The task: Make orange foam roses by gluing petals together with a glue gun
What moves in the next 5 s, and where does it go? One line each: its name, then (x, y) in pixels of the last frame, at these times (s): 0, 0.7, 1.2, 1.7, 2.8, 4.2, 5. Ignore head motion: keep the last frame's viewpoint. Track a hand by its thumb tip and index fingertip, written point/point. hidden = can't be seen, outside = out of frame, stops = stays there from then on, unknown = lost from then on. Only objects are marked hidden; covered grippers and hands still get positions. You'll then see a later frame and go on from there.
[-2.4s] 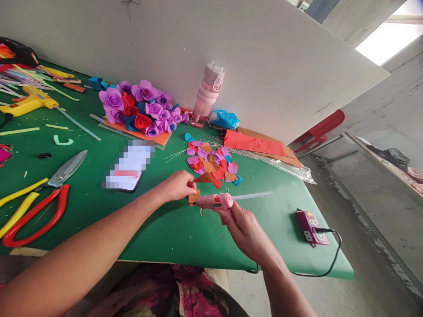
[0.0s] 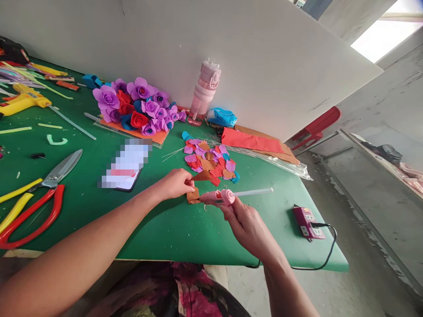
pink glue gun: (219, 197) (222, 197) (214, 199) (215, 198) (232, 197) (262, 224) (262, 224)
orange foam rose on wire stem: (203, 176) (202, 176) (202, 176) (202, 176) (202, 176) (199, 272) (161, 257)
orange foam petal: (193, 195) (194, 195) (192, 196) (192, 195) (193, 196) outside (201, 260)
left hand: (191, 189)/(189, 192) (190, 190)/(190, 192) (193, 190)/(189, 192) (192, 190)/(189, 191) (192, 190)/(191, 191) (194, 315)/(184, 308) (156, 298)/(149, 283)
right hand: (224, 206)/(223, 211) (226, 205)/(223, 209) (219, 208)/(220, 215) (220, 207)/(218, 212) (239, 202)/(233, 214) outside/(187, 309) (209, 265)/(197, 253)

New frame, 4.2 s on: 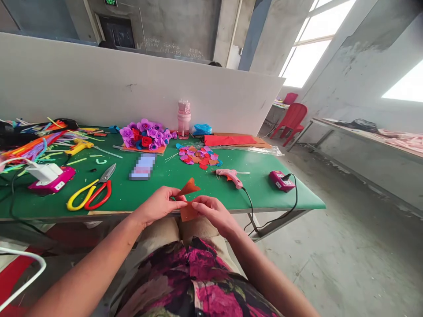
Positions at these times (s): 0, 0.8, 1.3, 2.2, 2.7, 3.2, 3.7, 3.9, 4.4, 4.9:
orange foam rose on wire stem: (189, 187) (169, 180) (171, 179) (178, 180) (180, 183) (181, 184) (182, 183) (182, 184) (183, 185) (176, 181)
orange foam petal: (189, 212) (190, 184) (183, 180) (188, 186) (188, 188) hidden hidden hidden hidden hidden
left hand: (190, 204)/(186, 208) (170, 194)/(166, 198) (175, 195)/(170, 196) (183, 196)/(177, 198) (183, 195)/(178, 200) (183, 197)/(177, 202) (183, 198)/(179, 204) (184, 197)/(179, 205) (186, 200)/(181, 206) (182, 197)/(178, 199)
right hand: (192, 205)/(188, 210) (192, 179)/(189, 185) (188, 178)/(182, 181) (187, 179)/(180, 184) (187, 179)/(180, 185) (188, 181)/(181, 187) (188, 180)/(181, 186) (189, 182)/(182, 185) (190, 185)/(182, 189) (196, 181)/(185, 181)

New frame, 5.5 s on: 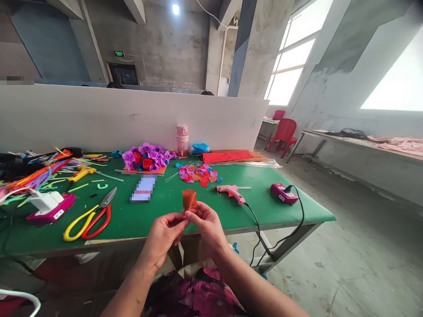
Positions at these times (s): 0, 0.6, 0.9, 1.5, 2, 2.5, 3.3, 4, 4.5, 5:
left hand: (190, 218)/(189, 220) (183, 210)/(182, 214) (183, 212)/(183, 215) (183, 213)/(182, 216) (182, 209)/(181, 215) (184, 214)/(183, 215) (188, 216)/(185, 214) stops
right hand: (186, 213)/(188, 206) (184, 217)/(185, 208) (184, 218)/(185, 209) (184, 219)/(185, 209) (185, 217)/(188, 209) (183, 217)/(189, 211) (191, 211)/(190, 215) (194, 208)/(192, 212) (187, 215)/(189, 209) (188, 214)/(185, 213)

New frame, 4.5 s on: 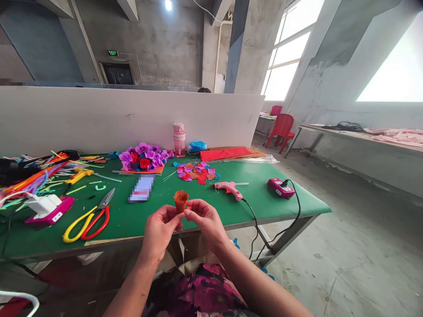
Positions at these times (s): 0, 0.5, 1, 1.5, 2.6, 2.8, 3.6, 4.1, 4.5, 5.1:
pink glue gun: (229, 187) (229, 187) (229, 187) hidden (192, 195) (192, 195) (192, 194) (192, 194) (192, 195) (195, 196)
orange foam rose on wire stem: (181, 201) (183, 201) (172, 197) (175, 193) stops
left hand: (187, 213)/(183, 214) (188, 213)/(182, 214) (182, 209)/(175, 206) (182, 201)/(177, 200) stops
right hand: (184, 212)/(186, 207) (185, 212)/(182, 211) (238, 189)/(238, 190) unknown

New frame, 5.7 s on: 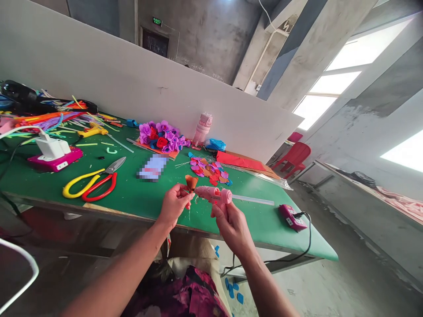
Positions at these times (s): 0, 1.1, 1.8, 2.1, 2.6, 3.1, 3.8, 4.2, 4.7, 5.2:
pink glue gun: (215, 195) (215, 195) (248, 199) stops
orange foam rose on wire stem: (191, 182) (191, 183) (187, 179) (188, 180) (191, 183) (196, 138) (194, 154) (201, 155) stops
left hand: (195, 194)/(191, 192) (195, 194)/(190, 192) (192, 191)/(188, 189) (194, 193)/(188, 189) (196, 195)/(190, 194) (198, 145)/(191, 147) (194, 157)/(191, 158) (194, 156)/(194, 158) stops
right hand: (214, 206)/(214, 213) (216, 205)/(213, 211) (247, 198)/(249, 210) (251, 200)/(250, 211) (250, 200)/(248, 203) (206, 150)/(201, 155) (210, 151)/(205, 154) (210, 151)/(203, 153) (210, 153)/(202, 161) (210, 154)/(202, 160)

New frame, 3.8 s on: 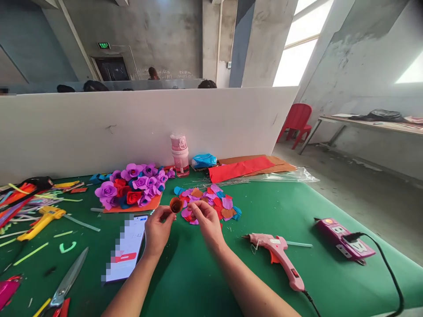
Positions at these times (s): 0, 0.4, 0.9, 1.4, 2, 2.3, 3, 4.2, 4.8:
orange foam rose on wire stem: (176, 205) (183, 210) (186, 210) (185, 209) (184, 208) (182, 208) (181, 206) (178, 205) (175, 205)
left hand: (176, 212)/(174, 213) (176, 213)/(177, 215) (176, 214)/(178, 216) (177, 215)/(178, 216) (177, 215)/(178, 217) (177, 215)/(176, 217) (183, 214)/(177, 218) (181, 213)/(176, 218) (187, 216)/(181, 210)
right hand: (192, 204)/(188, 207) (191, 204)/(185, 206) (194, 203)/(188, 218) (194, 203)/(188, 213) (192, 206)/(187, 214) (191, 207)/(188, 215) (191, 207)/(187, 213) (191, 209)/(191, 213) (184, 216)/(184, 212)

